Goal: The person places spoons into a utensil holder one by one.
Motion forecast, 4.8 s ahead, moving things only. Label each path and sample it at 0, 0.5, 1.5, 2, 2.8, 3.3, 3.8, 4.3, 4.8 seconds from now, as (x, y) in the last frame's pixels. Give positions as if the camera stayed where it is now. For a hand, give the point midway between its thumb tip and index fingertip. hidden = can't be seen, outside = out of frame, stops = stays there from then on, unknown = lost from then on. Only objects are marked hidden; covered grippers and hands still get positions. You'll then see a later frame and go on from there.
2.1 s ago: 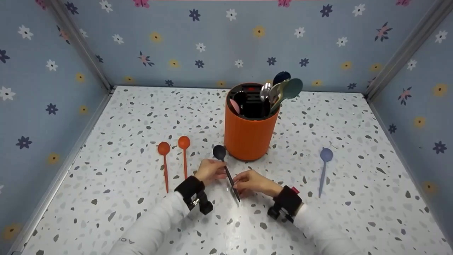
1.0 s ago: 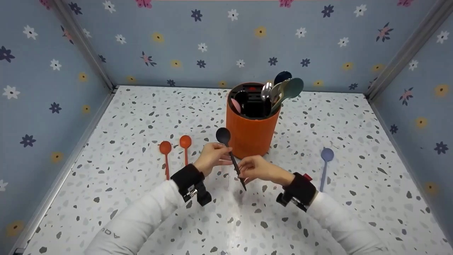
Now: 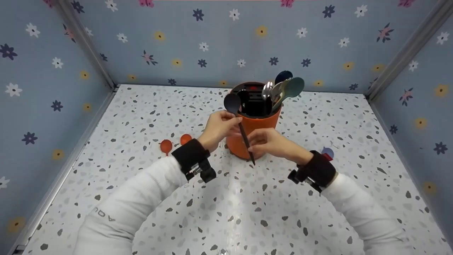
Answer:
black plastic spoon: (241, 128) (246, 110) (247, 83) (245, 87) (247, 105) stops
orange plastic spoon: (186, 142) (186, 142) (186, 142) (186, 142) (186, 142) (186, 142) (186, 142) (186, 142) (189, 153)
left hand: (235, 115) (239, 98) (241, 71) (241, 74) (214, 86) (203, 104) (198, 124) (187, 135) (181, 143)
right hand: (243, 143) (247, 126) (246, 97) (243, 98) (246, 113) (246, 128) (244, 146) (248, 156) (250, 159)

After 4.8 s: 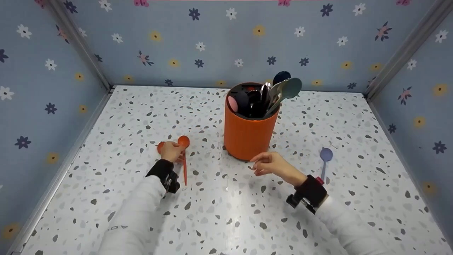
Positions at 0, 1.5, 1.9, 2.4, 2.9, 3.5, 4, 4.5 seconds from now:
orange plastic spoon: (185, 159) (203, 160) (215, 162) (222, 163) (223, 162) (226, 155) (228, 146) (232, 134)
left hand: (178, 145) (199, 149) (210, 151) (216, 152) (217, 152) (220, 144) (223, 135) (226, 121)
right hand: (248, 161) (234, 166) (224, 168) (220, 170) (222, 170) (226, 165) (228, 157) (233, 145)

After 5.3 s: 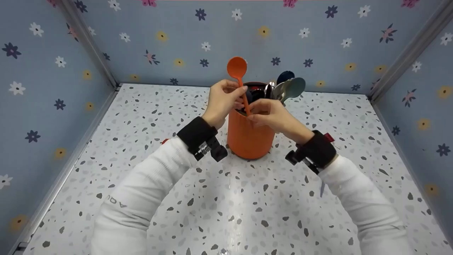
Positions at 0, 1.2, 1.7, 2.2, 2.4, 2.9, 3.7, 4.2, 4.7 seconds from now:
orange plastic spoon: (243, 94) (245, 89) (242, 108) stops
lavender plastic spoon: (322, 187) (322, 187) (322, 187) (322, 187) (322, 187) (322, 187) (322, 187) (322, 187) (323, 166)
left hand: (239, 84) (240, 77) (226, 76) (215, 84) (211, 87) (212, 101) (238, 141) (253, 152) (268, 162)
right hand: (243, 111) (242, 98) (244, 101) (248, 105) (250, 108) (258, 120) (291, 135) (312, 144) (324, 153)

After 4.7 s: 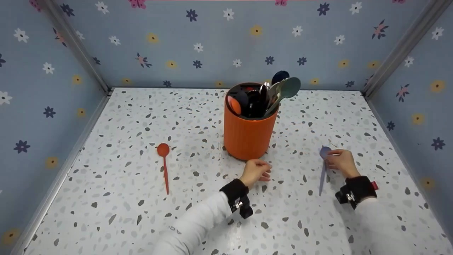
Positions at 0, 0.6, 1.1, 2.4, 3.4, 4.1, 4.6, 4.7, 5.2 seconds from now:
lavender plastic spoon: (323, 171) (324, 171) (314, 171) (288, 171) (282, 151) (278, 122) (283, 96) (284, 92) (285, 86)
left hand: (266, 163) (275, 172) (278, 176) (279, 183) (271, 169) (267, 140) (266, 114) (266, 110) (263, 100)
right hand: (322, 152) (319, 160) (307, 161) (283, 158) (276, 137) (273, 106) (277, 82) (278, 79) (276, 74)

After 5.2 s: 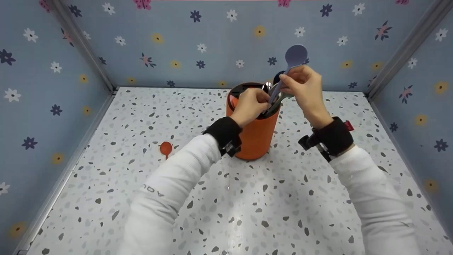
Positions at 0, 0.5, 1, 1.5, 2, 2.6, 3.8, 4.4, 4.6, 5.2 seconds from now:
lavender plastic spoon: (281, 84) (279, 92) (277, 101) (275, 102) (274, 102) (255, 113) stops
left hand: (265, 100) (264, 101) (250, 103) (232, 99) (211, 97) (183, 107) (168, 140) (163, 152) (163, 156) (167, 158)
right hand: (277, 74) (275, 83) (275, 101) (270, 100) (269, 101) (271, 102) (271, 137) (267, 147) (266, 150) (258, 158)

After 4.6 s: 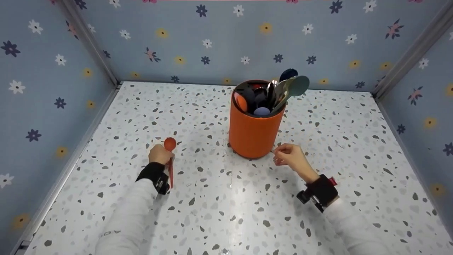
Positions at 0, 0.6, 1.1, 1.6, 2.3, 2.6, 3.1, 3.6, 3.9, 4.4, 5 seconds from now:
red-orange plastic spoon: (171, 162) (174, 161) (194, 162) (218, 165) (233, 164) (236, 157) (241, 142) (244, 124) (244, 109) (248, 82) hidden
left hand: (165, 152) (170, 154) (190, 153) (213, 155) (227, 154) (230, 145) (235, 130) (238, 109) (240, 94) (245, 71) unknown
right hand: (269, 149) (262, 157) (254, 161) (243, 167) (232, 175) (234, 168) (240, 155) (245, 135) (246, 122) (246, 97) unknown

